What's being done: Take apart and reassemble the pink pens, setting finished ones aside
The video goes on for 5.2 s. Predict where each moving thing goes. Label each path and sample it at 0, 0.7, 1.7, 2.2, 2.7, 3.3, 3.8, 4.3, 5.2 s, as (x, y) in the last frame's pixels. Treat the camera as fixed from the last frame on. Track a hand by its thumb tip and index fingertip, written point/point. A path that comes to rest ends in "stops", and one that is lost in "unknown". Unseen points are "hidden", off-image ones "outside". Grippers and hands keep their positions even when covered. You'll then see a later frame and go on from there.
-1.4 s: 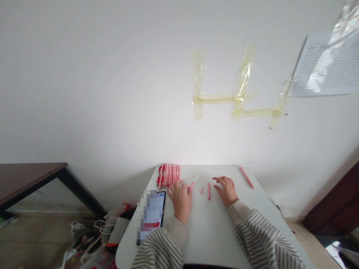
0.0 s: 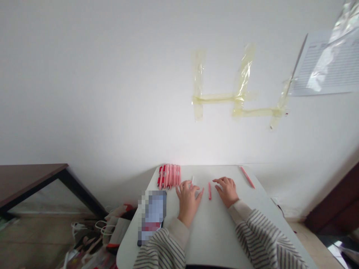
right hand: (218, 185)/(213, 181) (214, 187)/(210, 184) (209, 195)/(204, 190) (212, 199)/(206, 191) (210, 197)/(206, 192) (208, 197)/(205, 196) (208, 193)/(206, 193) (211, 189)/(209, 188) (209, 191)/(207, 191)

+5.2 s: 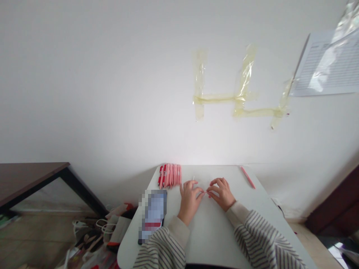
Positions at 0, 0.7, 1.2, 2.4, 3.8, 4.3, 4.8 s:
right hand: (209, 191)/(207, 191) (208, 192)/(207, 192) (209, 192)/(207, 192) (208, 191)/(207, 192) (216, 188)/(210, 186) stops

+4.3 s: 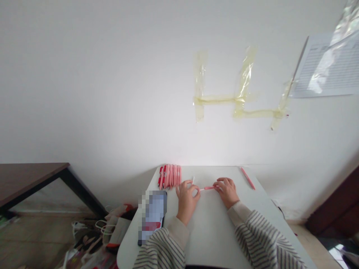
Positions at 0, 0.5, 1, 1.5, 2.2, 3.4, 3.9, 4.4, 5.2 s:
left hand: (198, 192)/(199, 191) (199, 192)/(201, 191) (200, 192)/(201, 190) (201, 192)/(202, 189) (194, 191)/(195, 187) (189, 188)/(189, 189) (189, 189)/(190, 188) (188, 188)/(190, 185) (191, 188)/(193, 186)

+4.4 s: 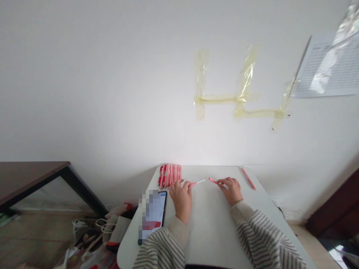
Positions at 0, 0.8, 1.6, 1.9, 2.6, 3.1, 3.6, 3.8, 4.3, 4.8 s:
pink pen front section with refill: (195, 183) (197, 186) (200, 188) stops
pink pen barrel: (214, 182) (212, 185) (210, 187) stops
left hand: (189, 187)/(191, 184) (192, 187)/(194, 185) (195, 188)/(198, 187) (196, 188)/(198, 188) stops
right hand: (219, 183)/(217, 182) (218, 185)/(215, 185) (215, 187)/(212, 187) stops

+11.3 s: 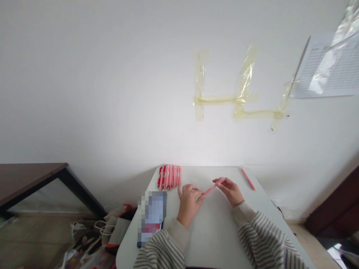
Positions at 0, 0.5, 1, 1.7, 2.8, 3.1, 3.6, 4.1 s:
pink pen front section with refill: (207, 192) (222, 193) (221, 196) (221, 197) (222, 196) (224, 194) (228, 173) (236, 172)
pink pen barrel: (218, 183) (229, 181) (229, 186) (229, 187) (229, 186) (229, 181) (232, 181) (240, 176)
left hand: (204, 196)/(204, 195) (206, 203)/(207, 193) unknown
right hand: (218, 184)/(217, 183) (230, 177)/(229, 175) (233, 176)/(233, 183) (233, 177)/(234, 184) (232, 176)/(231, 181) (228, 183)/(226, 176) (228, 179)/(230, 175) (240, 176)/(237, 177)

